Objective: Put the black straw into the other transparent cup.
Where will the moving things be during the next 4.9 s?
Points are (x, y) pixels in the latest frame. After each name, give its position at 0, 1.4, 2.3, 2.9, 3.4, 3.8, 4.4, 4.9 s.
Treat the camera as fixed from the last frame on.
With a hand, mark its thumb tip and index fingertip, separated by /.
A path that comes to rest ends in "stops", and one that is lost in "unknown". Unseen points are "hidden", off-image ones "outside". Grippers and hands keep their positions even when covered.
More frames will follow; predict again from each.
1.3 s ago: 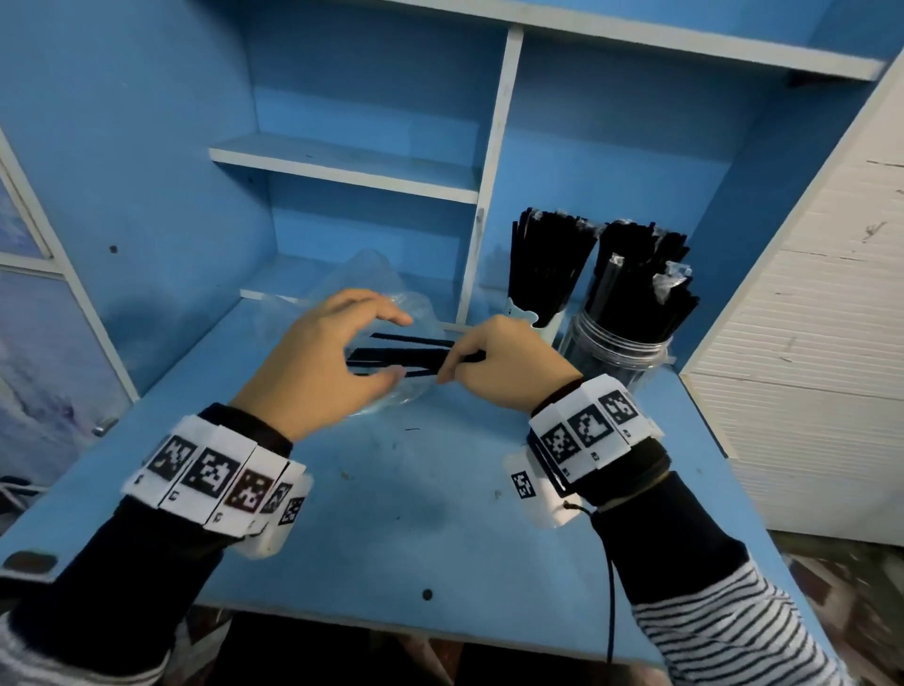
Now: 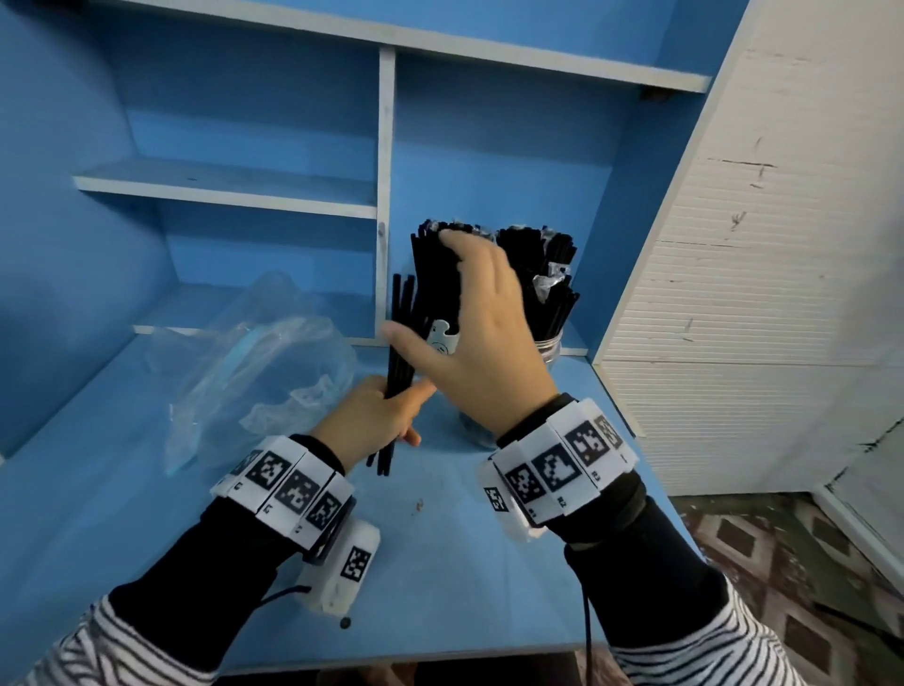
bunch of black straws: (397, 373) (587, 208) (562, 246) hidden hidden hidden hidden hidden
transparent jar with threaded rim: (494, 403) (514, 384) (513, 385) (510, 386) (516, 388) (513, 388) (511, 389) (530, 386)
left hand: (429, 378)/(405, 415) (539, 369)/(500, 301) (537, 370)/(503, 302) (538, 371)/(502, 305) (537, 372)/(504, 305) (534, 371)/(504, 304) (522, 379)/(493, 309) (517, 368)/(499, 313)
right hand: (385, 326)/(436, 246) (536, 220)/(560, 254) (536, 201)/(611, 84) (522, 239)/(512, 202) (527, 252)/(519, 223) (518, 263)/(506, 257) (544, 317)/(589, 243) (537, 348)/(548, 308)

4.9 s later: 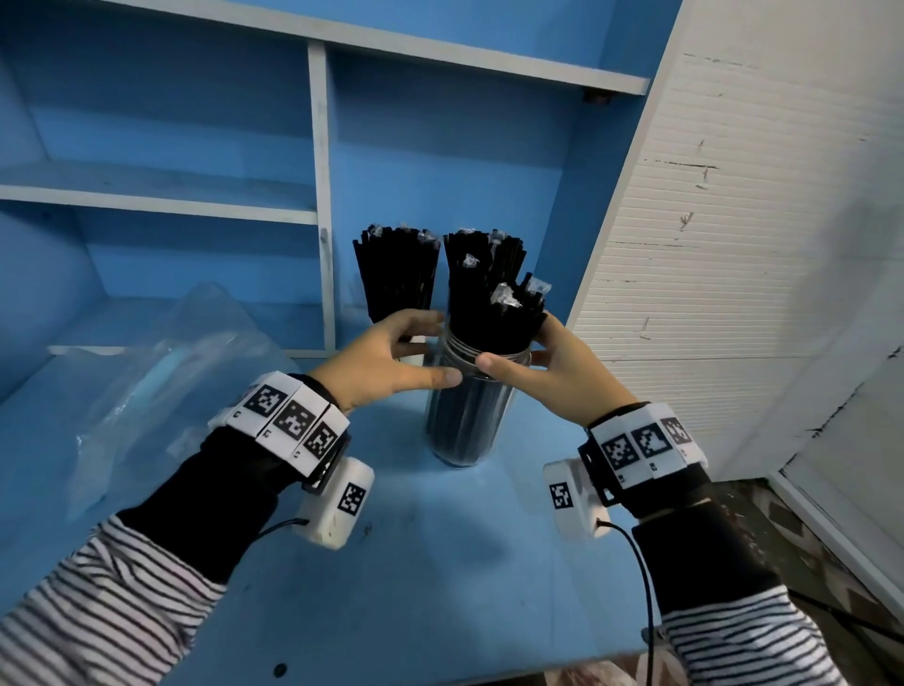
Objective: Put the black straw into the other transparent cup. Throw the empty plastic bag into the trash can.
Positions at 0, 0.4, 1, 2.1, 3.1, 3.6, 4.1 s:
transparent jar with threaded rim: (472, 400) (547, 355) (536, 325) (520, 335) stops
clear plastic bag: (169, 393) (169, 393) (169, 393) (197, 407) (261, 387) (236, 358) (229, 337)
left hand: (464, 379)/(448, 321) (410, 330)/(359, 293) (423, 336)/(387, 306) (189, 386)/(213, 360) (302, 384)/(290, 330) (187, 358)/(167, 283) (270, 351)/(253, 269)
right hand: (484, 358)/(498, 314) (550, 311)/(577, 288) (539, 291)/(565, 274) (282, 407)/(304, 378) (297, 395)/(274, 323) (342, 362)/(328, 280) (261, 339)/(274, 275)

